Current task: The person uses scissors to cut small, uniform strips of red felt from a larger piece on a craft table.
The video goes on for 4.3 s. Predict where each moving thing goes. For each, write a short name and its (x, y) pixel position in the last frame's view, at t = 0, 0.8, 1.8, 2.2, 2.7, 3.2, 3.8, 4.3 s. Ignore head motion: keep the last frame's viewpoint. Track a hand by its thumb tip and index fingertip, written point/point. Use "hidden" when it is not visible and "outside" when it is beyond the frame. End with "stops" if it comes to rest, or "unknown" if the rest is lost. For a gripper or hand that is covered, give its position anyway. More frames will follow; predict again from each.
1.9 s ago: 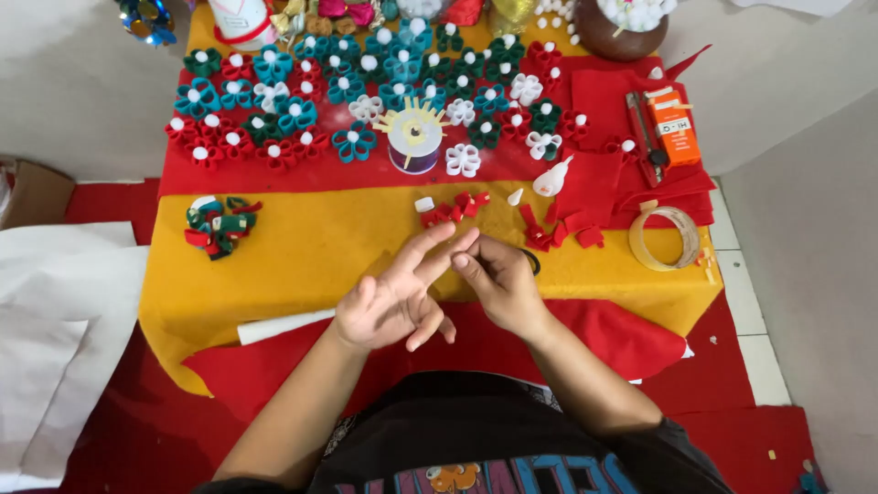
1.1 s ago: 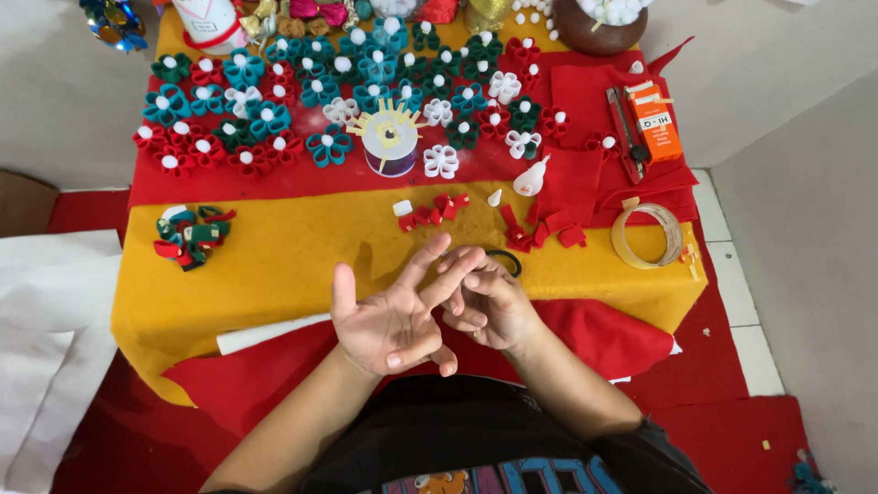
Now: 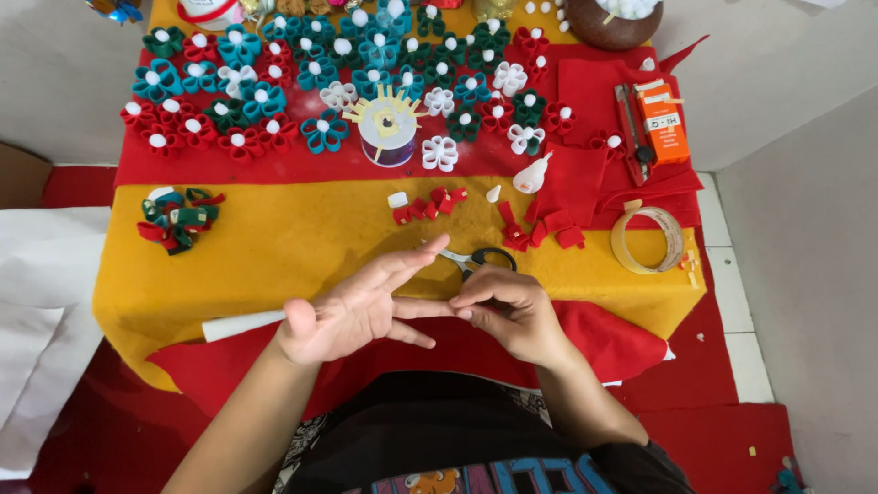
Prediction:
rectangular red felt piece: (573, 181) (573, 181) (582, 177) (744, 201) (391, 248) (345, 232) (348, 231) (356, 230)
bunch of red felt scraps: (540, 231) (540, 231) (540, 231) (540, 231) (520, 230) (557, 231) (547, 224) hidden
left hand: (276, 313)/(432, 256) (309, 274)/(390, 210) (370, 267)/(366, 232) (336, 315)/(401, 227) (383, 256)/(362, 233) (347, 234)/(322, 219) (339, 231)/(323, 219) (343, 237)/(318, 193)
right hand: (456, 313)/(452, 304) (513, 276)/(502, 289) (607, 172)/(624, 171) (744, 238)/(796, 212) (497, 235)/(518, 220) (564, 223)/(568, 226) (521, 244)/(521, 226) (588, 221)/(584, 214)

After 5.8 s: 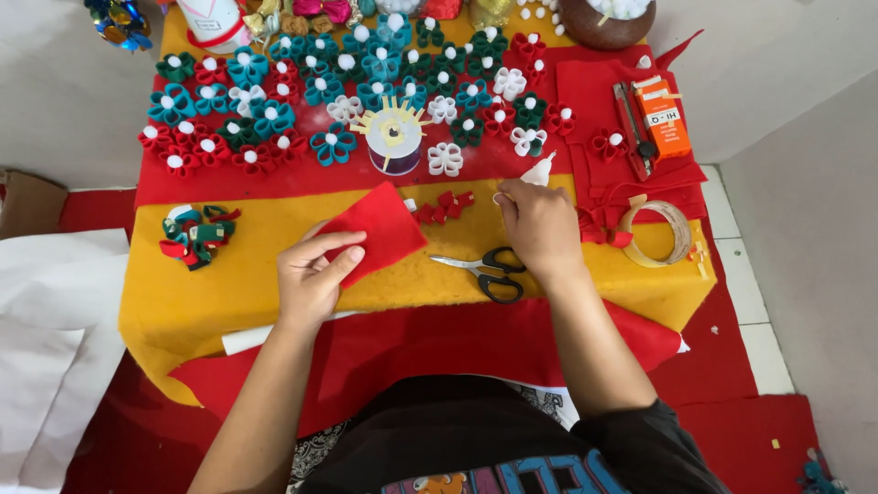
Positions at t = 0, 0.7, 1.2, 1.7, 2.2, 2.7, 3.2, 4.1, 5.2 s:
black-handled scissors: (486, 269) (486, 269) (486, 269) (486, 294) (478, 292) (533, 281) (585, 256) (510, 304) (475, 339)
rectangular red felt piece: (375, 232) (368, 233) (367, 237) (376, 233) (374, 248) (431, 290) (443, 301) (414, 258) (422, 284)
small white glue cap: (498, 198) (562, 152) (553, 163) stops
left hand: (364, 251)/(358, 233) (361, 250)/(365, 228) (365, 254)/(365, 230) (365, 252)/(368, 233) (367, 259)/(360, 239) (430, 304)/(425, 273) (433, 313)/(433, 288) (398, 296)/(387, 259) (441, 310)/(434, 289)
right hand: (500, 195)/(500, 189) (578, 138)/(574, 139) (557, 161)/(571, 134) (512, 302)/(510, 273) (502, 300)/(501, 283) (498, 327)/(522, 260) (526, 255)/(583, 238) (509, 353)/(487, 303) (473, 377)/(459, 345)

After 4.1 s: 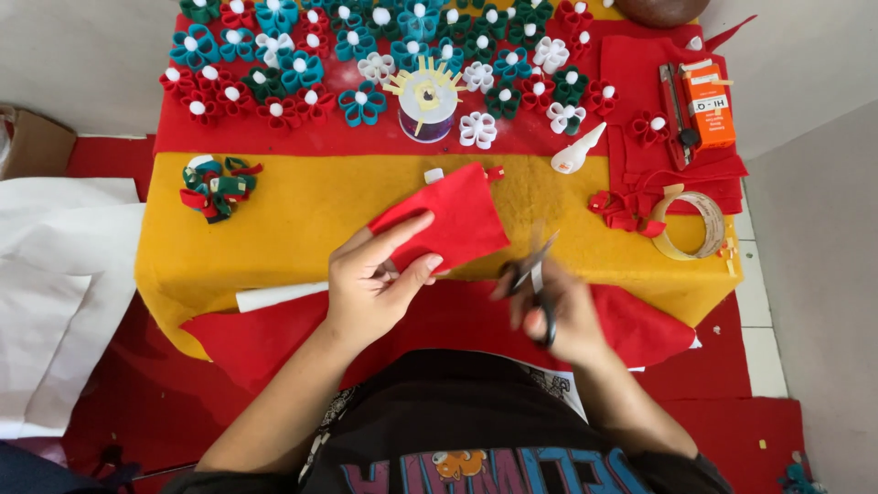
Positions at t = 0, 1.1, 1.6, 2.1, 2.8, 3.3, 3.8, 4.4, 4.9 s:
black-handled scissors: (535, 279) (497, 310) stops
rectangular red felt piece: (442, 222) (450, 248) (450, 246) (455, 249) (452, 249) (453, 246) (457, 246) (465, 254) (470, 259)
left hand: (422, 261)/(415, 221) (466, 277)/(463, 255) (471, 275)/(459, 248) (477, 278)/(463, 249) (476, 278)/(462, 253) (477, 272)/(464, 243) (481, 270)/(469, 230) (486, 282)/(477, 239) (489, 290)/(483, 248)
right hand: (532, 327)/(508, 277) (495, 347)/(477, 316) (495, 358)/(475, 317) (495, 355)/(478, 317) (489, 354)/(472, 320) (490, 345)/(475, 321) (487, 344)/(483, 325) (495, 347)/(476, 328) (493, 339)/(474, 327)

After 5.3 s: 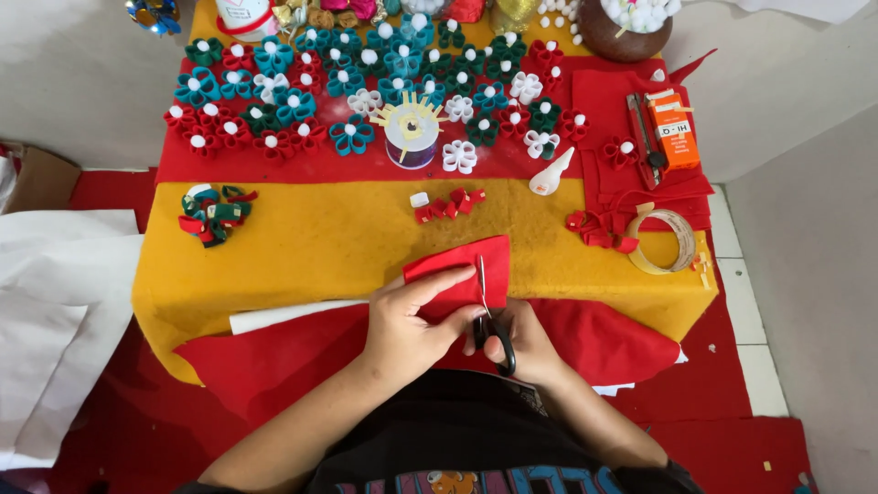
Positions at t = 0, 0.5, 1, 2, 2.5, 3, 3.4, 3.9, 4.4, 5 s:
black-handled scissors: (488, 317) (492, 312) (494, 309) (487, 351) (488, 349) (489, 338) (526, 286) (604, 242) (544, 248) (577, 246)
rectangular red felt piece: (458, 277) (462, 278) (462, 282) (437, 339) (432, 351) (425, 339) (462, 301) (511, 239) stops
long red felt strip: hidden hidden hidden (484, 317) (486, 315) (476, 288) (463, 245) (464, 261) (469, 275) (458, 265)
left hand: (476, 304)/(468, 263) (476, 300)/(481, 260) (481, 307)/(480, 270) (448, 341)/(484, 322) (443, 337)/(479, 316) (430, 317)/(464, 291) (451, 281)/(457, 242) (446, 272)/(447, 246) (453, 284)/(458, 258) (435, 274)/(425, 233)
right hand: (486, 345)/(463, 335) (484, 341)/(467, 325) (485, 336)/(472, 322) (466, 393)/(482, 351) (469, 393)/(497, 352) (482, 395)/(492, 349) (484, 312)/(508, 295) (558, 232)/(598, 234) (491, 261)/(518, 245) (520, 247)/(550, 240)

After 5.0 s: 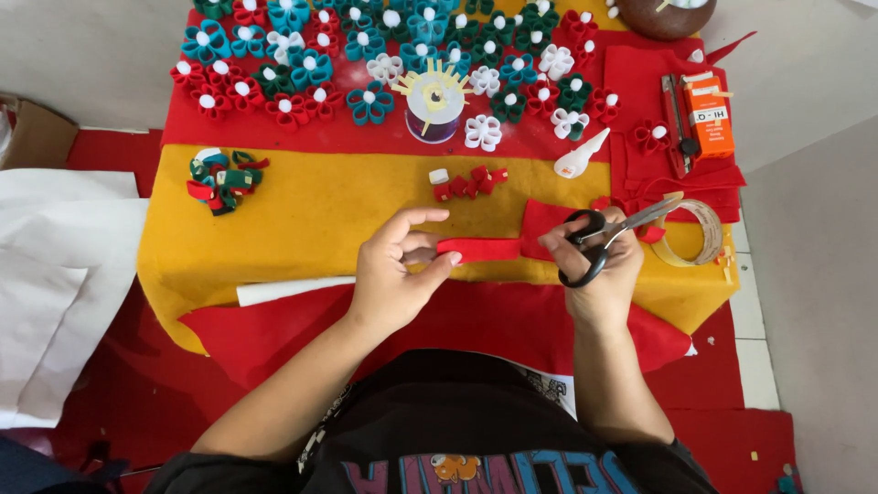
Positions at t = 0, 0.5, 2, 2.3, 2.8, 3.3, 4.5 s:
black-handled scissors: (604, 236) (572, 235) (478, 299) (492, 301) (504, 315) (496, 317) (500, 310)
long red felt strip: (479, 250) (487, 248) (482, 243) (457, 245) (458, 254) (460, 262) (466, 260)
left hand: (454, 257)/(446, 214) (455, 257)/(451, 225) (462, 261)/(449, 234) (466, 286)/(472, 241) (444, 292)/(480, 260) (432, 294)/(476, 270) (439, 296)/(485, 264)
right hand: (542, 234)/(575, 228) (517, 243)/(549, 231) (468, 327)/(454, 314) (477, 334)/(479, 318) (498, 355)/(498, 329) (495, 357)/(495, 331) (504, 345)/(501, 322)

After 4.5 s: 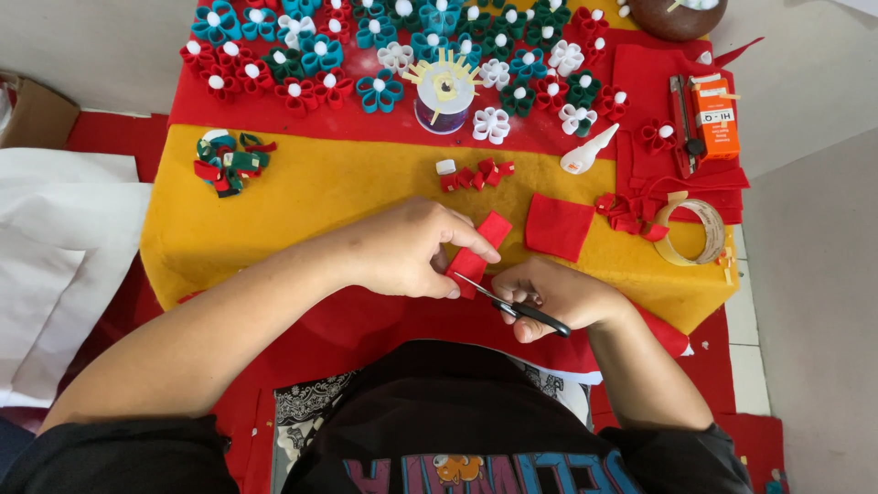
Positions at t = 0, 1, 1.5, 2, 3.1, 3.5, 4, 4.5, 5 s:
black-handled scissors: (508, 306) (519, 310) (512, 313) (507, 313) (535, 243) (500, 240) (485, 229) (530, 225) (519, 304)
long red felt strip: (477, 254) (482, 254) (481, 257) (478, 257) (451, 214) (456, 214) (416, 201) (421, 198) (453, 243)
tiny red felt strip: hidden hidden hidden hidden (445, 263) (451, 259) (468, 242) stops
left hand: (450, 289)/(496, 259) (457, 292)/(500, 259) (460, 300)/(498, 266) (459, 299)/(499, 264) (442, 265)/(469, 217) (452, 261)/(478, 211) (416, 225)/(438, 205) (419, 225)/(436, 204) (447, 278)/(473, 234)
right hand: (512, 340)/(507, 318) (514, 344)/(518, 321) (516, 351)/(516, 326) (515, 351)/(513, 325) (484, 270)/(506, 244) (460, 270)/(478, 245) (490, 238)/(499, 230) (509, 245)/(534, 232) (521, 357)/(512, 314)

